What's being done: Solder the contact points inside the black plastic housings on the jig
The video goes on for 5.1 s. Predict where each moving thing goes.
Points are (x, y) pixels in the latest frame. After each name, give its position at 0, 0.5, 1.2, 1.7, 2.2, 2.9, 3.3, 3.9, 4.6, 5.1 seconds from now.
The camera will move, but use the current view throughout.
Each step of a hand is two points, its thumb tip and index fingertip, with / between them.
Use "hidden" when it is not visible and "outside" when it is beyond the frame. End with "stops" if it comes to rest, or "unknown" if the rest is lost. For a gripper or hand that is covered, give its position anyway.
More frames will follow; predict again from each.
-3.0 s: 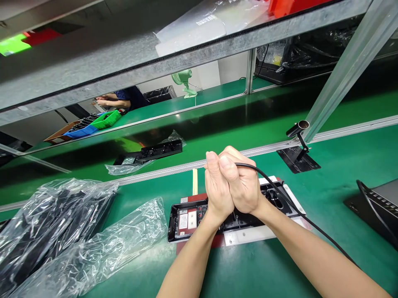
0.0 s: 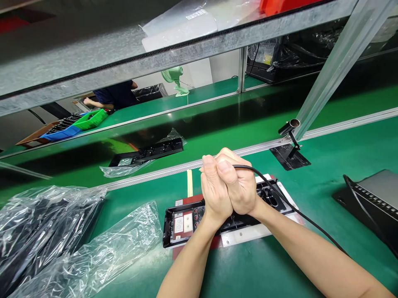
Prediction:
yellow-handled soldering iron: (229, 178) (228, 178) (229, 179) (229, 180) (230, 180) (230, 180) (231, 180) (231, 180) (231, 180) (226, 187)
left hand: (218, 168)/(218, 158) (215, 160)/(228, 167) (216, 162)/(227, 168) (216, 163)/(225, 168) (220, 162)/(236, 174) (217, 161)/(228, 172) (217, 163)/(229, 172) (218, 160)/(234, 174) (211, 161)/(229, 178) (211, 165)/(237, 173)
right hand: (220, 161)/(213, 185) (220, 161)/(214, 186) (219, 162)/(220, 185) (220, 163)/(219, 186) (220, 163)/(218, 186) (221, 162)/(216, 185) (221, 162)/(218, 187) (221, 162)/(216, 186) (220, 162)/(217, 187) (224, 162)/(199, 157)

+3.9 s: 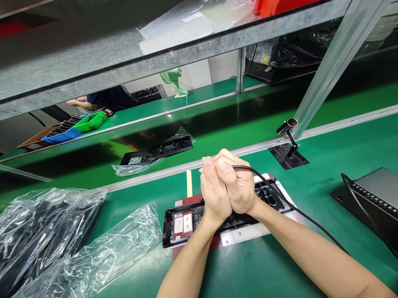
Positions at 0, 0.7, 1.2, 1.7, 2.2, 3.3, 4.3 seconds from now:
yellow-handled soldering iron: (228, 180) (228, 180) (224, 187) (223, 186) (221, 185) stops
left hand: (214, 160)/(232, 174) (208, 161)/(226, 178) (208, 165)/(235, 173) (206, 214)/(203, 195) (222, 225)/(208, 196) stops
right hand: (218, 162)/(213, 186) (217, 162)/(214, 186) (221, 162)/(196, 158) (224, 159)/(222, 183) (223, 154)/(224, 181) (221, 155)/(222, 182) (219, 161)/(220, 185)

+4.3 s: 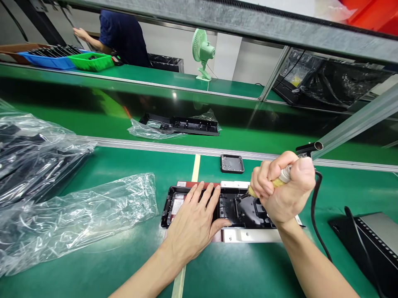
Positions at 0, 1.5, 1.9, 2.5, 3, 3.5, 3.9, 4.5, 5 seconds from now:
right hand: (288, 153)/(278, 179) (294, 153)/(277, 179) (299, 152)/(277, 179) (302, 152)/(278, 178) stops

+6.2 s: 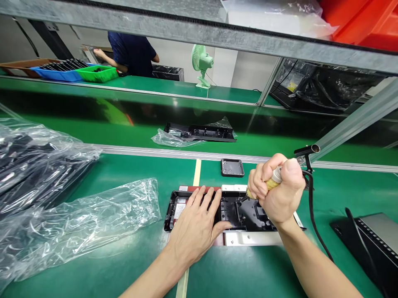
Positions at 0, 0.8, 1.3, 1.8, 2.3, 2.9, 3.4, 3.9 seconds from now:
yellow-handled soldering iron: (270, 183) (276, 184) (311, 178) outside (360, 142) (333, 149) stops
left hand: (230, 224)/(221, 191) (228, 223)/(221, 191) (228, 223)/(221, 191) (223, 219)/(222, 192) (220, 220)/(221, 193) (223, 223)/(220, 193) (223, 223)/(219, 193) (226, 230)/(220, 198)
right hand: (287, 153)/(270, 179) (291, 154)/(273, 181) (348, 142)/(316, 171) outside (397, 127)/(377, 134) (343, 150)/(351, 145) (276, 205)/(270, 200) (279, 202)/(276, 200)

